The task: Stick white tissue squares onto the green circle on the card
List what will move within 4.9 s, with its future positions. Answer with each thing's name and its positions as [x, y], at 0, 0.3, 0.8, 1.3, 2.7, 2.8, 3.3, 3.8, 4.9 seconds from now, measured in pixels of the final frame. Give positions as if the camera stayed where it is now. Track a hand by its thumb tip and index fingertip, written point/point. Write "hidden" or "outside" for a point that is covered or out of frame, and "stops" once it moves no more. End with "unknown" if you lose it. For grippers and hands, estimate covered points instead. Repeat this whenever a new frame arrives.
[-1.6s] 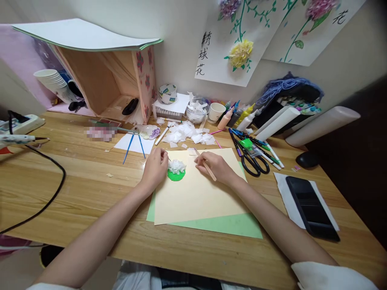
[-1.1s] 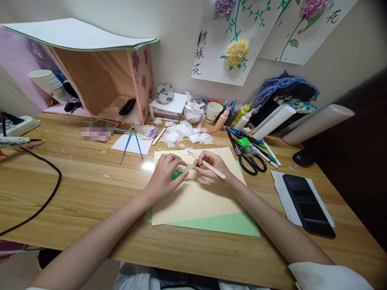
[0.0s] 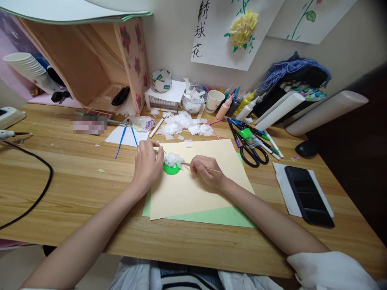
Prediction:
pale pointed craft stick: [203, 168] [201, 166] [189, 156] [196, 153] [190, 153] [188, 153] [187, 147] [197, 145] [190, 155]
white tissue square: hidden hidden hidden hidden hidden hidden hidden [188, 142] [171, 158]
left hand: [161, 148]/[159, 148] [156, 147]/[158, 147] [156, 148]/[160, 147] [157, 147]/[160, 149] [158, 149]/[161, 149] [158, 149]/[161, 149] [158, 149]/[161, 149] [152, 147]/[158, 148] [172, 154]/[172, 155]
right hand: [196, 161]/[194, 175] [195, 160]/[193, 173] [175, 146]/[187, 163] [186, 143]/[195, 164] [177, 145]/[186, 163] [176, 145]/[186, 165] [177, 136]/[187, 155] [189, 147]/[192, 145] [175, 157]/[183, 154]

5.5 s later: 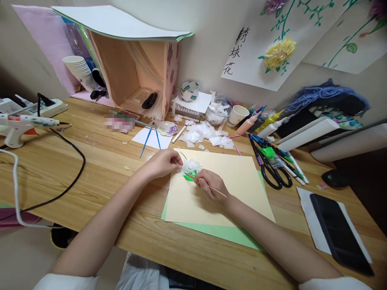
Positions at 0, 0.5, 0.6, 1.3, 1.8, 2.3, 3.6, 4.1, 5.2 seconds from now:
pale pointed craft stick: [206, 184] [204, 191] [207, 196] [200, 187] [199, 177] [196, 150] [218, 148] [218, 151] [225, 189]
cream card with green circle: [216, 187] [216, 187] [216, 187] [216, 187] [216, 187] [215, 183] [214, 182] [223, 188] [225, 190]
white tissue square: hidden hidden hidden hidden hidden hidden hidden [206, 148] [195, 177]
left hand: [181, 167]/[182, 168] [184, 170]/[184, 167] [183, 174]/[185, 171] [181, 165]/[184, 164] [177, 160]/[180, 160] [175, 160]/[180, 161] [177, 152]/[179, 153] [180, 154]/[182, 157] [192, 174]/[187, 176]
right hand: [200, 179]/[195, 186] [198, 185]/[193, 190] [201, 192]/[195, 196] [192, 180]/[191, 186] [190, 171]/[191, 178] [189, 143]/[191, 157] [216, 143]/[210, 145] [213, 151]/[211, 151] [222, 181]/[209, 192]

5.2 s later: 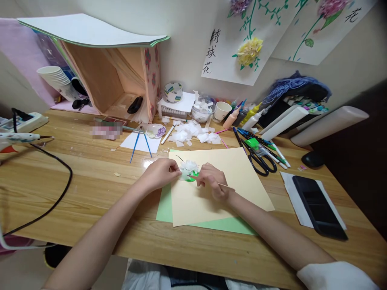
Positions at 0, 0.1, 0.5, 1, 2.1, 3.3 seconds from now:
pale pointed craft stick: [213, 183] [210, 183] [205, 181] [204, 179] [203, 179] [197, 167]
left hand: [182, 173]/[178, 175] [181, 172]/[177, 175] [180, 171]/[177, 173] [181, 168]/[176, 173] [181, 168]/[177, 172] [179, 165]/[176, 173]
right hand: [209, 175]/[199, 188] [204, 177]/[198, 189] [199, 176]/[194, 185] [201, 174]/[196, 185] [196, 173]/[196, 185] [189, 161]/[194, 179]

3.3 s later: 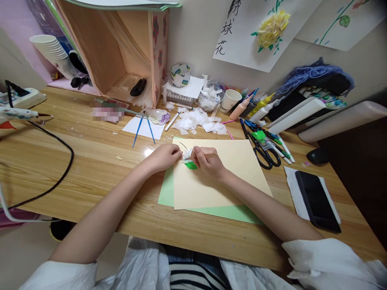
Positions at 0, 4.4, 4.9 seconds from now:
pale pointed craft stick: [203, 155] [239, 148] [239, 148]
right hand: [195, 147]/[198, 166] [245, 137]/[229, 151] [245, 137]/[229, 150]

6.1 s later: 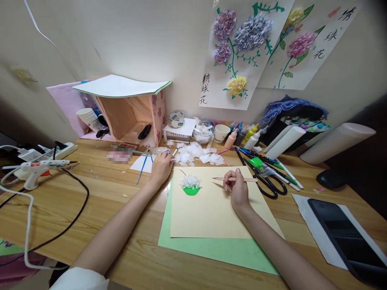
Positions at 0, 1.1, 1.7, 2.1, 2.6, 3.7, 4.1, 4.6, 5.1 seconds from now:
pale pointed craft stick: [235, 179] [220, 184] [217, 189] [210, 196] [210, 203] [200, 176] [197, 168] [221, 177] [222, 179]
white tissue square: [176, 158] [196, 176] [198, 190] [194, 199] [190, 190] [188, 183] [188, 183] [188, 184] hidden
left hand: [173, 160]/[174, 159] [196, 173]/[192, 176] [196, 188]/[196, 191] [192, 195]/[192, 197] [185, 188]/[185, 190] [183, 182]/[182, 187] [183, 182]/[182, 187] [182, 168]/[181, 166] [187, 166]/[186, 169]
right hand: [237, 168]/[226, 181] [209, 182]/[210, 177] [203, 190]/[209, 187] [197, 197]/[202, 195] [205, 197]/[198, 206] [190, 166]/[192, 183] [188, 161]/[191, 178] [223, 166]/[216, 181] [223, 168]/[215, 181]

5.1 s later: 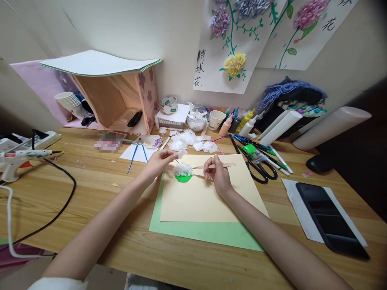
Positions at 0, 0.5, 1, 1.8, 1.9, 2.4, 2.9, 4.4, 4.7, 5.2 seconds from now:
pale pointed craft stick: [214, 166] [208, 171] [206, 172] [206, 179] [205, 178] [198, 155] [216, 166] [218, 174] [212, 174] [208, 168]
white tissue square: [181, 153] [191, 169] [190, 172] [186, 172] [185, 172] [185, 170] [184, 172] hidden hidden hidden
left hand: [178, 155]/[178, 158] [191, 171]/[188, 170] [187, 173]/[187, 175] [177, 166]/[177, 170] [175, 165]/[176, 170] [174, 165]/[175, 171] [176, 154]/[178, 155] [192, 175]/[192, 169] [190, 172]/[188, 170] [175, 165]/[174, 175]
right hand: [215, 155]/[206, 168] [194, 172]/[199, 170] [196, 173]/[199, 173] [200, 172]/[197, 184] [200, 169]/[197, 183] [191, 146]/[192, 162] [218, 154]/[212, 168] [217, 161]/[209, 180] [210, 163]/[204, 179] [203, 156]/[200, 172]

